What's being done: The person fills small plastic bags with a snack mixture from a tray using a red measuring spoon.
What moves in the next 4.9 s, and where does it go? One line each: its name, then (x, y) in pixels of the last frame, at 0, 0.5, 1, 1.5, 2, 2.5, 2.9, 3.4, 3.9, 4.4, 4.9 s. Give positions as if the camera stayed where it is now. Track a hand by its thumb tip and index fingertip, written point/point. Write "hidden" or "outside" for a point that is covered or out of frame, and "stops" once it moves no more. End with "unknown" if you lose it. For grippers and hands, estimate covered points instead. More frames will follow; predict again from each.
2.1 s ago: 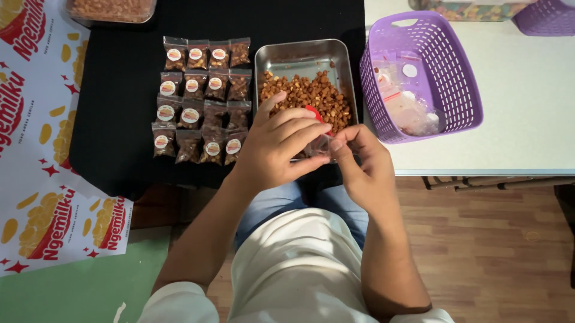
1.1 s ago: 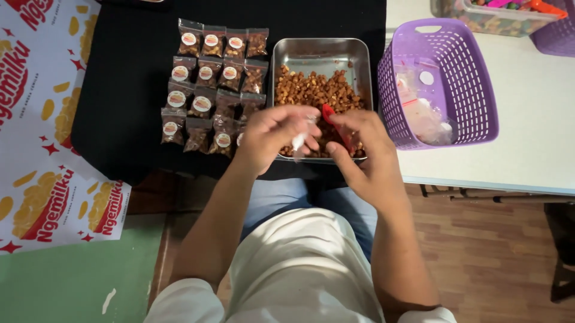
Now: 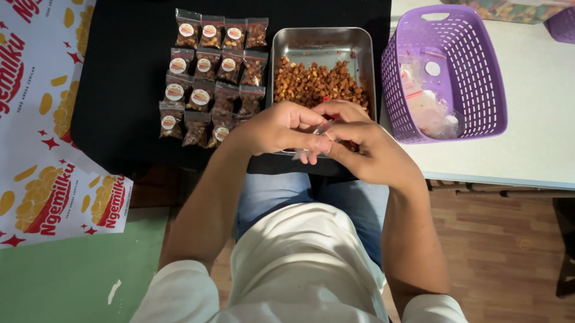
red measuring spoon: (326, 100) (333, 111) (336, 116) (341, 74) (368, 116) (356, 124) (341, 133) (330, 127) (333, 118) (341, 113) (329, 120)
small clear plastic bag with round label: (314, 142) (315, 132) (292, 108) (287, 103) (295, 99) (306, 100) (299, 101) (294, 104) stops
left hand: (326, 145)/(336, 137) (327, 139)/(332, 130) (307, 125)/(304, 93) (304, 113)/(292, 81) (312, 110)/(299, 80) (320, 113)/(309, 82) (315, 113)/(303, 84) (311, 112)/(296, 84) (309, 111)/(295, 84) stops
right hand: (314, 145)/(318, 152) (309, 152)/(313, 143) (343, 135)/(352, 127) (350, 100)/(354, 82) (384, 104)/(381, 112) (376, 113)/(361, 119) (360, 124)/(353, 128) (349, 118)/(336, 124) (353, 110)/(337, 113) (359, 113)/(351, 112) (348, 111)/(334, 117)

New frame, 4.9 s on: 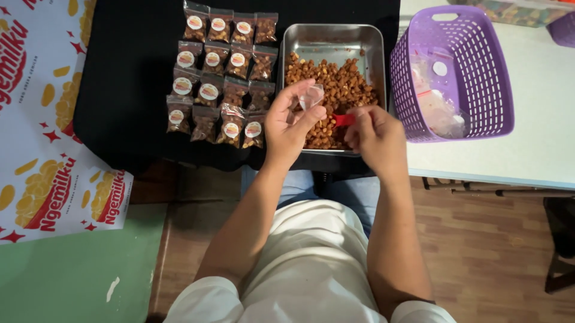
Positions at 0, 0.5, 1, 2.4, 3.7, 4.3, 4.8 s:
red measuring spoon: (348, 119) (372, 115) (386, 115) (376, 120) stops
small clear plastic bag with round label: (309, 99) (323, 109) (336, 124) (339, 128) (340, 129) (338, 126) (336, 124)
left hand: (322, 108)/(310, 82) (344, 119)/(329, 88) (355, 131)/(348, 101) (359, 134)/(354, 106) (360, 137)/(353, 108) (360, 134)/(352, 105) (354, 131)/(345, 103)
right hand: (363, 111)/(347, 116) (401, 108)/(384, 109) (421, 102)/(401, 105) (392, 107)/(378, 112) (393, 109)/(379, 112) (395, 111)/(382, 109) (385, 119)/(375, 111)

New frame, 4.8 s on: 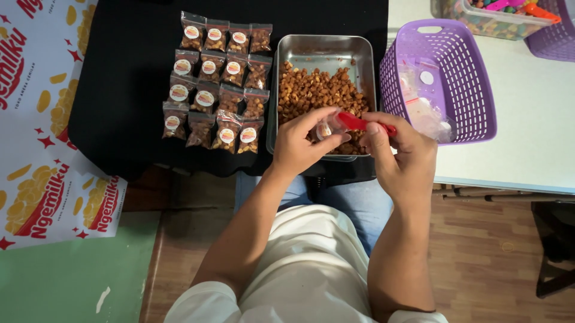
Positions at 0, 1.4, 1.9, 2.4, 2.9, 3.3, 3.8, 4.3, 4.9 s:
red measuring spoon: (365, 125) (335, 123) (346, 123) (380, 116) (371, 122) (370, 124) stops
small clear plastic bag with round label: (328, 128) (310, 110) (308, 108) (326, 121) (329, 129) stops
left hand: (345, 135)/(336, 108) (325, 115)/(315, 95) (319, 114)/(308, 93) (345, 131)/(333, 103) (349, 137)/(341, 111) (350, 139)/(342, 112) stops
right hand: (374, 123)/(364, 115) (348, 118)/(335, 120) (365, 117)/(350, 116) (406, 110)/(389, 106) (393, 114)/(376, 113) (389, 116)/(372, 116) (388, 117)/(370, 116) stops

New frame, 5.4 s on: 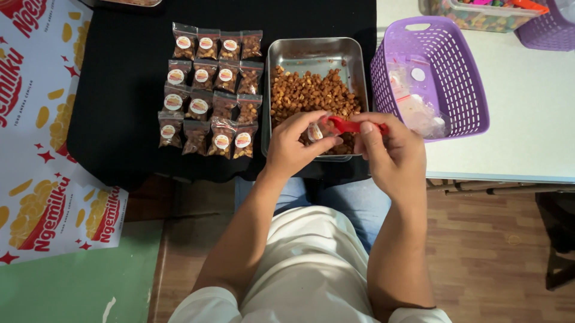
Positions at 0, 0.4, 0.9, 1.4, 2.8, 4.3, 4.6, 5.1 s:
red measuring spoon: (354, 127) (348, 128) (322, 143) (313, 148) (326, 131) (352, 126) stops
small clear plastic bag with round label: (320, 129) (318, 129) (275, 111) (274, 111) (275, 105) (316, 131) stops
left hand: (339, 137)/(327, 114) (337, 135)/(327, 111) (280, 105)/(276, 93) (280, 106)/(274, 93) (288, 108)/(278, 91) (337, 141)/(329, 114) stops
right hand: (366, 122)/(351, 119) (356, 130)/(344, 123) (333, 138)/(323, 135) (321, 146)/(311, 142) (343, 123)/(329, 125) (374, 117)/(361, 116) stops

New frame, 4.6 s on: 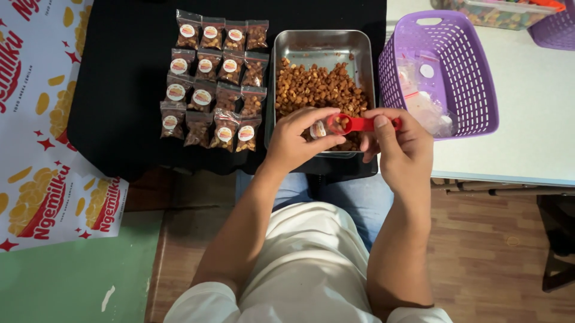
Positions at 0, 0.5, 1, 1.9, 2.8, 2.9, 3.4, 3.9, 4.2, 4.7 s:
red measuring spoon: (359, 124) (362, 125) (364, 125) (364, 126) (361, 126) (362, 127) (361, 125) (383, 114) (374, 117) (366, 120)
small clear plastic bag with round label: (323, 128) (324, 129) (324, 129) (325, 130) (323, 130) (323, 130) (325, 129) (309, 114) stops
left hand: (344, 138)/(338, 110) (344, 139)/(340, 110) (345, 140)/(341, 110) (346, 140)/(342, 111) (346, 140)/(341, 111) (346, 140)/(341, 111) (345, 140)/(340, 106) (309, 109)/(321, 84) (307, 105)/(329, 101) (322, 115)/(329, 93)
right hand: (380, 116)/(366, 115) (381, 116)/(366, 114) (382, 117)/(367, 115) (381, 118)/(366, 116) (379, 119)/(365, 117) (380, 120)/(366, 118) (376, 123)/(362, 117) (406, 115)/(392, 107) (393, 116)/(380, 110) (382, 118)/(369, 112)

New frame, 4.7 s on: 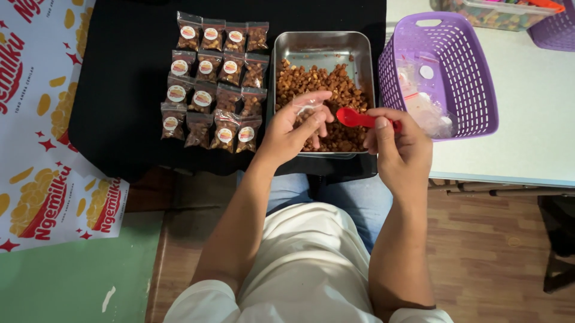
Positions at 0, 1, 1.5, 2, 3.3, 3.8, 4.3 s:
red measuring spoon: (366, 120) (331, 131) (326, 133) (320, 134) (365, 116) stops
small clear plastic bag with round label: (308, 117) (297, 101) (297, 99) (294, 99) (320, 118) stops
left hand: (322, 115)/(328, 94) (293, 102)/(300, 76) (296, 101)/(299, 79) (295, 101)/(291, 77) (339, 131)/(332, 97) stops
right hand: (381, 118)/(369, 113) (341, 126)/(331, 126) (334, 129)/(324, 128) (331, 129)/(319, 129) (385, 114)/(372, 109) (378, 115)/(365, 110) (379, 116)/(364, 112)

